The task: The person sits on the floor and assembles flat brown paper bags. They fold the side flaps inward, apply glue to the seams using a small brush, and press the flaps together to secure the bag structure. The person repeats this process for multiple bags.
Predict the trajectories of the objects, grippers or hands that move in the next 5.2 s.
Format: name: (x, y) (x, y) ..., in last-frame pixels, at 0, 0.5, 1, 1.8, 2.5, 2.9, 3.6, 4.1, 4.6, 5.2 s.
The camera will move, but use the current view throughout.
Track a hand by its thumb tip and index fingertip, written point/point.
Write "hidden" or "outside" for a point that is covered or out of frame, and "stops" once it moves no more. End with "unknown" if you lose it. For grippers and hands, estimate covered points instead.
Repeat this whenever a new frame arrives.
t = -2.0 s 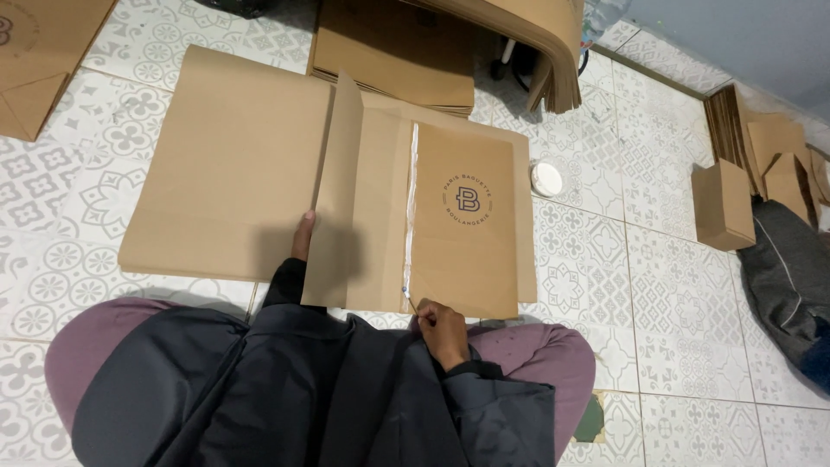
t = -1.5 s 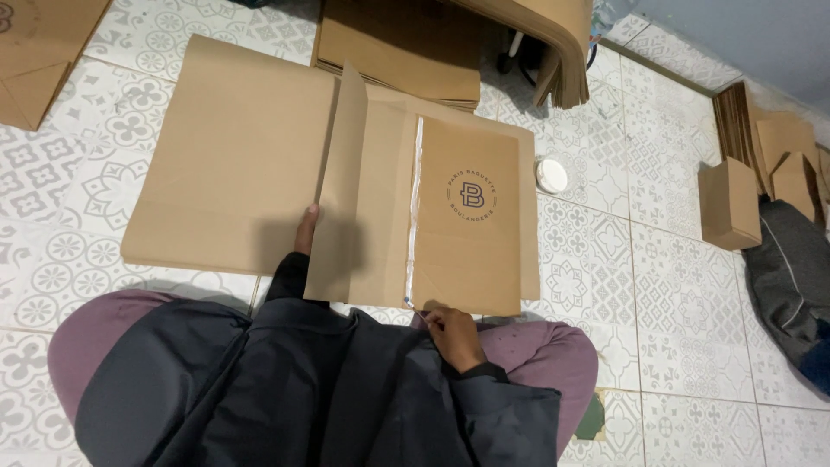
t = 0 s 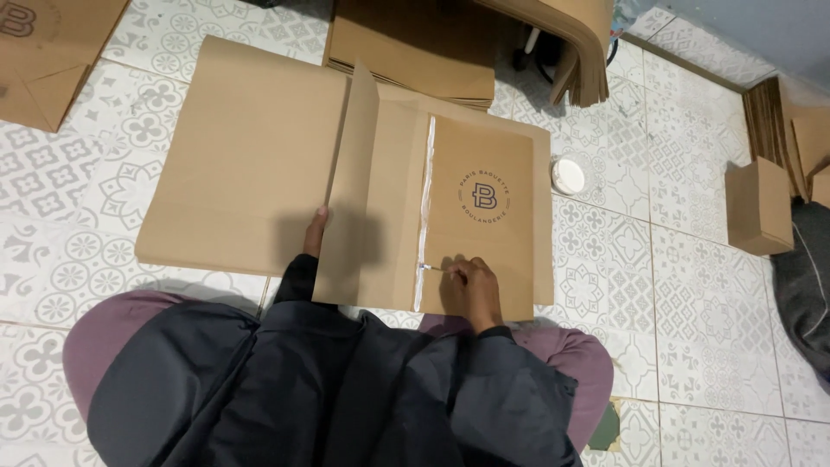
small glue brush: (434, 269) (530, 202) (566, 194) (576, 190) stops
brown paper bag sheet with logo: (432, 208) (433, 208) (451, 215) (445, 212) (450, 209) (447, 204) (455, 198) (458, 194) (449, 210) (449, 211)
left hand: (321, 205)/(327, 206) (321, 214)/(334, 206) (378, 234)/(374, 204) (404, 260)/(392, 223) (397, 190)/(389, 159) (398, 159)/(390, 125) (398, 136)/(389, 111) (393, 201)/(377, 164) (394, 219)/(375, 183) (393, 243)/(375, 211)
right hand: (456, 274)/(452, 270) (537, 223)/(537, 215) (579, 202)/(589, 201) (406, 251)/(414, 224) (406, 249)/(411, 221) (410, 220)/(410, 197) (406, 138)/(414, 118) (400, 130)/(415, 109) (399, 173)/(411, 151) (394, 209)/(406, 183)

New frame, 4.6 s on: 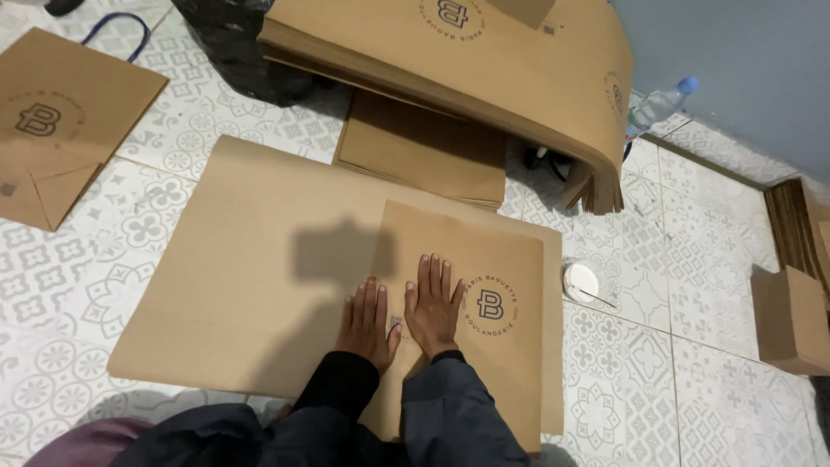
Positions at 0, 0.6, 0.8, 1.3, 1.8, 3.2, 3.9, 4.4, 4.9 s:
brown paper bag sheet with logo: (460, 324) (461, 326) (458, 326) (454, 301) (455, 304) (449, 302) stops
left hand: (401, 328)/(384, 289) (399, 358)/(383, 320) (395, 357)/(383, 321) (397, 328)/(384, 296) (388, 360)/(376, 324) (398, 367)/(387, 327) (406, 387)/(397, 344) (410, 397)/(405, 351) (386, 376)/(360, 336)
right hand: (410, 283)/(424, 257) (402, 320)/(417, 291) (402, 366)/(416, 334) (403, 338)/(416, 307) (398, 350)/(412, 317) (404, 345)/(416, 313) (399, 431)/(413, 386) (414, 428)/(423, 386) (517, 395)/(532, 381)

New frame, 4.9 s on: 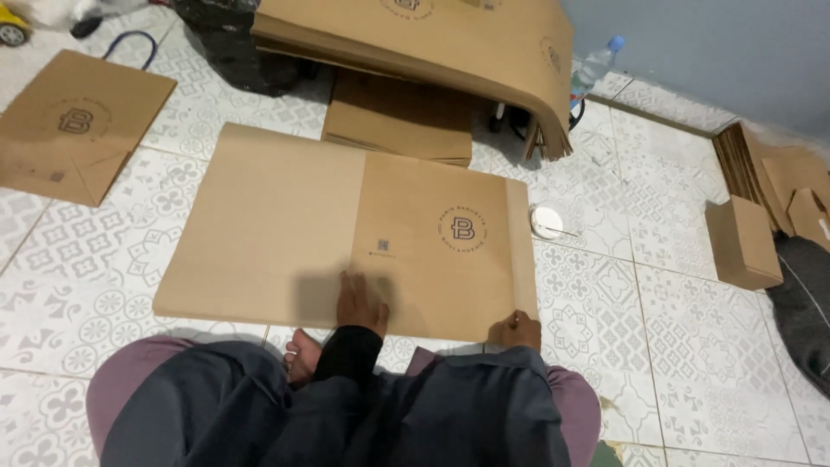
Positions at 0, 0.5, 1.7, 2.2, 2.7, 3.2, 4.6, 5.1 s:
brown paper bag sheet with logo: (432, 246) (433, 262) (404, 161) (400, 135) (403, 134) (403, 133) (405, 120) (405, 120)
brown paper bag sheet with logo: (272, 227) (272, 227) (272, 227) (272, 227) (272, 227) (272, 227) (367, 239) (360, 236)
left hand: (384, 305)/(358, 274) (354, 328)/(346, 294) (318, 188)/(310, 192) (325, 129)/(310, 136) (335, 120)/(320, 124) (342, 126)/(319, 119) (396, 339)/(392, 298) (411, 308)/(401, 285)
right hand: (503, 324)/(516, 312) (511, 333)/(514, 320) (467, 231)/(483, 211) (460, 173)/(474, 155) (456, 154)/(471, 136) (461, 159)/(476, 138) (538, 312)/(536, 312) (489, 298)/(485, 294)

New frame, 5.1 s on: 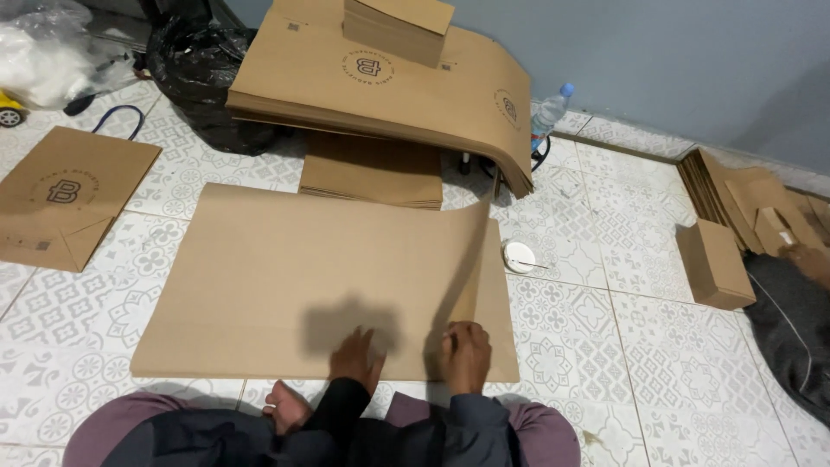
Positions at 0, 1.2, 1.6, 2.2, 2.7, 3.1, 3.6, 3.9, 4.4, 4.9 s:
brown paper bag sheet with logo: (331, 283) (322, 285) (321, 285) (322, 285) (334, 281) (377, 309) (385, 309) stops
left hand: (381, 352)/(371, 329) (310, 311)/(294, 283) (312, 315)/(298, 285) (313, 313)/(299, 285) (318, 317)/(308, 293) (373, 294)/(369, 257) (388, 279)/(376, 244) stops
right hand: (452, 339)/(447, 335) (369, 283)/(383, 256) (368, 282)/(382, 258) (390, 270)/(391, 263) (399, 287)/(413, 264) (433, 312)/(445, 292) (437, 252)/(446, 234) (419, 247)/(430, 231) (424, 249)/(439, 236) (423, 248)/(439, 238)

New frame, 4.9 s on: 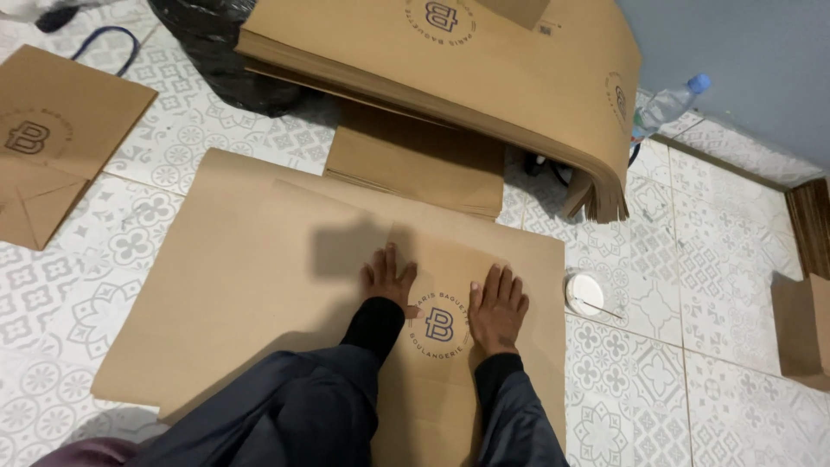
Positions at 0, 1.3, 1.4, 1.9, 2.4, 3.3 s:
brown paper bag sheet with logo: (412, 340) (392, 305) (390, 305) (390, 307) (392, 310) (386, 320)
left hand: (420, 313)/(412, 263) (400, 336)/(382, 290) (401, 336)/(382, 290) (400, 339)/(382, 293) (403, 340)/(385, 292) (329, 333)/(304, 297)
right hand: (476, 283)/(495, 269) (471, 303)/(490, 282) (471, 306)/(490, 286) (468, 401)/(484, 377) (478, 453)/(473, 451) (502, 440)/(506, 445)

